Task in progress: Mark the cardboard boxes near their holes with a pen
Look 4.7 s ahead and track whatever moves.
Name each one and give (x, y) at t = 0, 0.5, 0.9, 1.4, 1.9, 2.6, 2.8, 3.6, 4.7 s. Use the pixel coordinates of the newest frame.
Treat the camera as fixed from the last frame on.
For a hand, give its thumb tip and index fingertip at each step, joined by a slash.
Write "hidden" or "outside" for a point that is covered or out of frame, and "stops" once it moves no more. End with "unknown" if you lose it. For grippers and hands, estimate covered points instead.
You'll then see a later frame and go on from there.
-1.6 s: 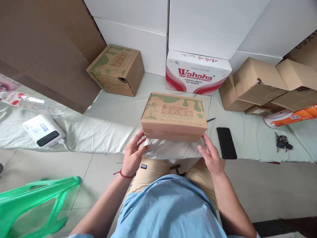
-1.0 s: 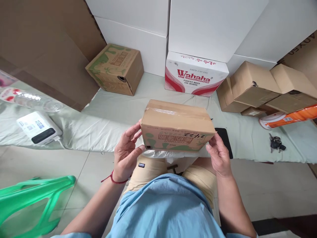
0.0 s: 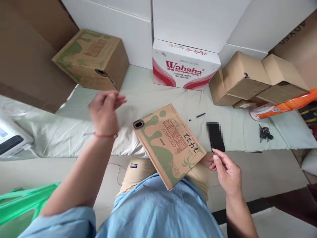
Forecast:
coconut-print cardboard box marked 2422: (170, 145) (175, 146) (176, 144) (174, 152) stops
pen with black grip: (201, 115) (198, 117) (230, 98) (164, 107) (158, 112) (157, 112) (157, 113) (161, 114) (164, 110)
left hand: (114, 94)/(121, 97) (142, 140)/(135, 124) (153, 132)/(143, 116) stops
right hand: (213, 155)/(211, 149) (203, 118)/(199, 115) (211, 101)/(211, 100) (151, 112)/(152, 114) (146, 116)/(148, 119) (145, 115)/(147, 118) (145, 115)/(147, 118) (149, 117)/(152, 121) (153, 111)/(155, 115)

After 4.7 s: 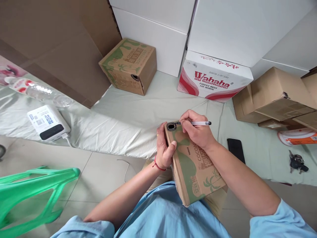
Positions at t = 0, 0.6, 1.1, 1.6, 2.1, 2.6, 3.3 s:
coconut-print cardboard box marked 2422: (194, 164) (195, 163) (195, 162) (194, 163) (197, 159) (196, 158) (201, 135)
pen with black grip: (195, 123) (193, 125) (189, 127) (193, 124) (246, 120) (221, 143) hidden
left hand: (175, 142)/(168, 123) (175, 142)/(167, 123) (175, 142)/(167, 123) (175, 142)/(167, 123) (174, 142)/(168, 123) (162, 142)/(158, 129) (188, 147)/(180, 120)
right hand: (182, 122)/(183, 126) (177, 122)/(177, 124) (174, 126)/(174, 127) (180, 124)/(181, 126) (233, 109)/(229, 104) (228, 146)/(228, 133) (219, 153)/(223, 132)

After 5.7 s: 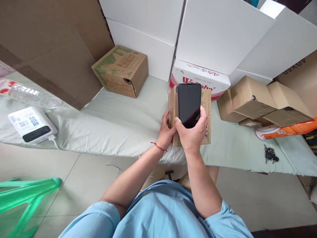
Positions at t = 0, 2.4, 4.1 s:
coconut-print cardboard box marked 2422: (190, 118) (195, 130) (250, 139)
black smartphone: (189, 104) hidden (178, 142)
right hand: (178, 117)/(200, 105) (218, 159)/(214, 145) (229, 169)/(224, 169)

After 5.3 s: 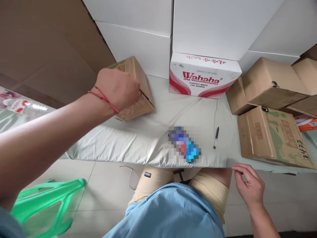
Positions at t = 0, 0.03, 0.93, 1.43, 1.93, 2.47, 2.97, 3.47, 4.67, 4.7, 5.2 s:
coconut-print cardboard box: (133, 89) (135, 92) (135, 116) (143, 117) (163, 129) (165, 128) (147, 132) (158, 134) (171, 146) (171, 146) (182, 142)
black smartphone: (184, 144) (184, 144) (205, 138) (209, 143) stops
left hand: (143, 88)/(129, 94) (144, 90)/(130, 98) (193, 109)/(179, 114) (100, 116)/(115, 117) (122, 144)/(138, 136) (141, 171)/(139, 145) unknown
right hand: (236, 169)/(230, 169) (235, 168)/(229, 168) (203, 144)/(215, 135) (161, 157)/(170, 134) (189, 147)/(193, 134) (192, 149)/(196, 134) (182, 162)/(187, 139) (200, 157)/(193, 142) (208, 151)/(203, 147) (211, 150)/(205, 146) (224, 147)/(215, 142)

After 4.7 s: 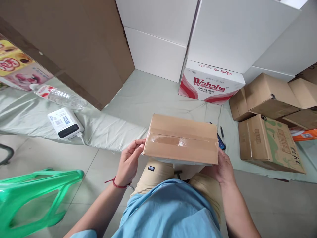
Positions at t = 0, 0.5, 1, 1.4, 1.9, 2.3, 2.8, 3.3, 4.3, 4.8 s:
coconut-print cardboard box: (182, 139) (192, 136) (182, 141) (169, 131) (179, 137) (180, 132) (186, 145) (187, 139) (188, 165) (214, 159)
left hand: (145, 143)/(148, 144) (169, 172)/(165, 142) (145, 148)/(149, 142) (142, 148)/(134, 132) (141, 149)/(147, 133) (148, 153)/(140, 139) (147, 136)/(153, 133) (151, 139)/(154, 135) (138, 164)/(134, 135) (187, 188)/(180, 144)
right hand: (216, 147)/(209, 145) (227, 146)/(219, 141) (212, 160)/(216, 139) (200, 161)/(205, 138) (206, 158)/(205, 143) (206, 161)/(209, 151) (197, 205)/(187, 176) (207, 171)/(209, 160) (228, 155)/(228, 146) unknown

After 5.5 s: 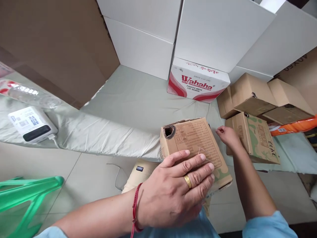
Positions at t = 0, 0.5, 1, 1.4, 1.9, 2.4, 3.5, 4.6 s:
pen with black grip: hidden (218, 123) (218, 121) (217, 117) (206, 119) (202, 123) (206, 114) (202, 117)
left hand: (203, 203)/(229, 184) (204, 200)/(216, 182) (208, 194)/(217, 177) (208, 193)/(217, 178) (207, 196)/(217, 179) stops
right hand: (217, 130)/(216, 132) (216, 125)/(217, 125) unknown

